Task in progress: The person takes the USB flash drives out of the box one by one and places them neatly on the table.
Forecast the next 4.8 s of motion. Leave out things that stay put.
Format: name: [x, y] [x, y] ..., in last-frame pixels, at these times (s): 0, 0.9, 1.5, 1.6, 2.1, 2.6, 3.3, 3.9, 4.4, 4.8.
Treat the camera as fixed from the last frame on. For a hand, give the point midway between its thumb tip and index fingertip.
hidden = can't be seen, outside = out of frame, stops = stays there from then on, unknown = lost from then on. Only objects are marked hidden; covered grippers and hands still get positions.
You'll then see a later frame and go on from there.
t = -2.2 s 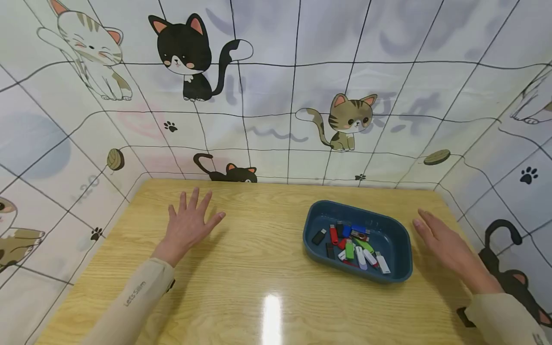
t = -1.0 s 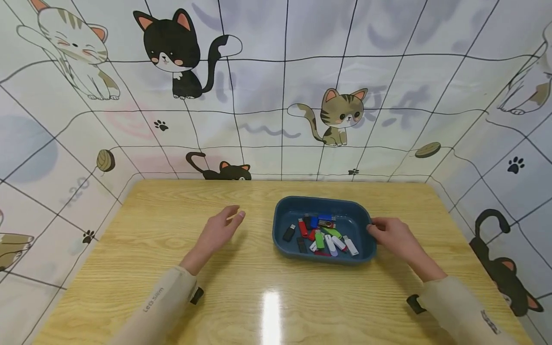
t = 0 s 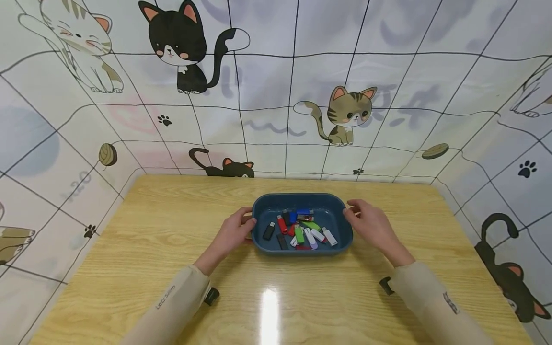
green USB flash drive: [299, 234] [299, 234] [296, 230] [296, 230] [308, 222] [340, 211] [368, 209] [366, 215] [364, 219] [366, 222]
right hand: [349, 207] [303, 233] [302, 237] [302, 236] [308, 224] [340, 213] [368, 210] [369, 217] [370, 225] [371, 225]

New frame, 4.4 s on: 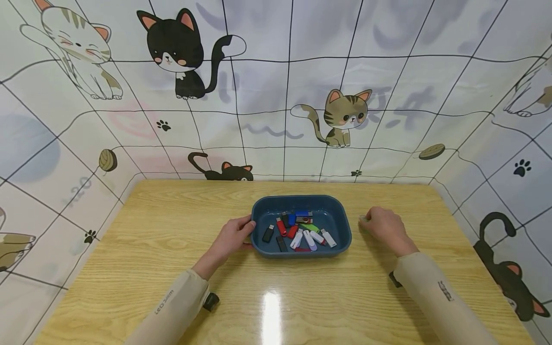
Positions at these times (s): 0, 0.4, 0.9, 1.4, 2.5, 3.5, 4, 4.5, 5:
white USB flash drive: [329, 239] [329, 239] [329, 239] [329, 239] hidden hidden [320, 225] [331, 218] [351, 212]
right hand: [369, 226] [369, 226] [373, 209] [347, 204] [328, 235] [328, 235] [329, 232] [333, 219] [352, 213]

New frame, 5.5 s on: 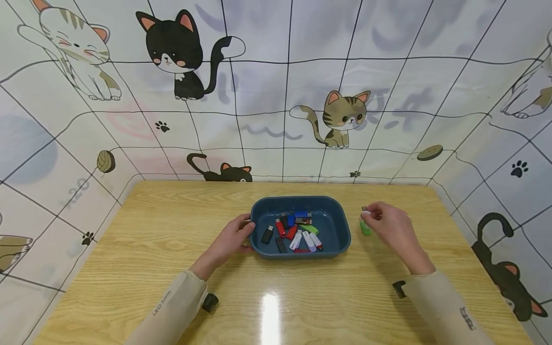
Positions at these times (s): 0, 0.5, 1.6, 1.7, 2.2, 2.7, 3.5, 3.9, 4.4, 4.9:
white USB flash drive: [367, 213] [375, 215] [376, 225] [376, 225] [377, 228] [378, 228] hidden hidden [377, 225] [377, 225]
right hand: [368, 214] [377, 217] [379, 222] [379, 222] [378, 223] [379, 221] [360, 206] [336, 210] [321, 227] [317, 238]

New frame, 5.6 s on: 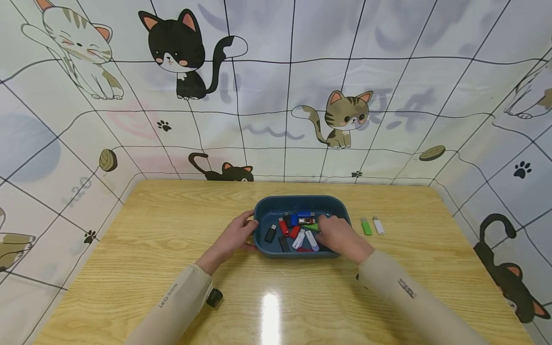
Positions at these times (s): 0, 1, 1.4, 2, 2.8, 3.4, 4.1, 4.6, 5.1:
white and red USB flash drive: hidden hidden hidden hidden [334, 230] [360, 219] [380, 214] [387, 221] [388, 226]
right hand: [324, 234] [326, 243] [324, 244] [324, 241] [337, 232] [362, 223] [382, 219] [389, 220] [391, 222]

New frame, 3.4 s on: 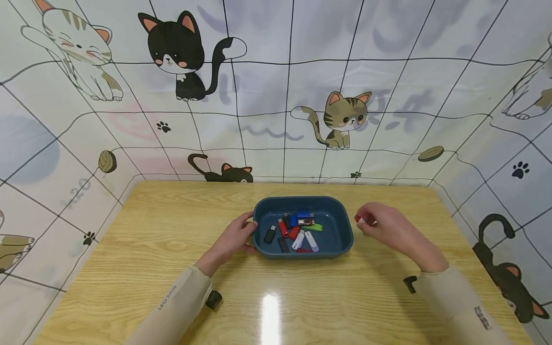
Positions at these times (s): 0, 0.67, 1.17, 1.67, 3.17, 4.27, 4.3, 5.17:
white and red USB flash drive: [359, 219] [379, 215] [386, 221] [388, 226] [389, 228] hidden hidden [388, 227]
right hand: [361, 224] [381, 220] [388, 221] [390, 223] [390, 227] [326, 197] [323, 197] [285, 215]

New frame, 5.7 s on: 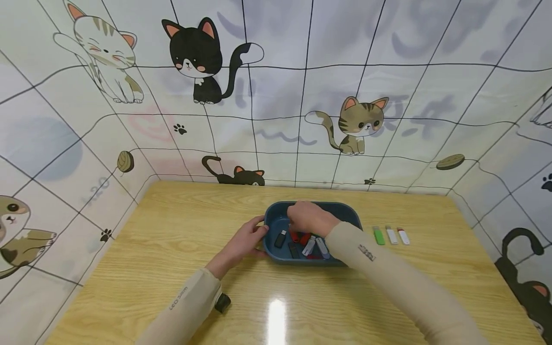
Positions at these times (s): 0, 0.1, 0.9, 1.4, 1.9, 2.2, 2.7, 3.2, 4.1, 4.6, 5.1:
red USB flash drive: [294, 236] [294, 236] hidden hidden [301, 215] [314, 212] [332, 212] [358, 209] [415, 224] [419, 233] [416, 236]
right hand: [296, 230] [295, 231] [289, 234] [292, 233] [305, 219] [317, 218] [336, 218] [362, 216] [415, 225] [421, 234] [419, 239]

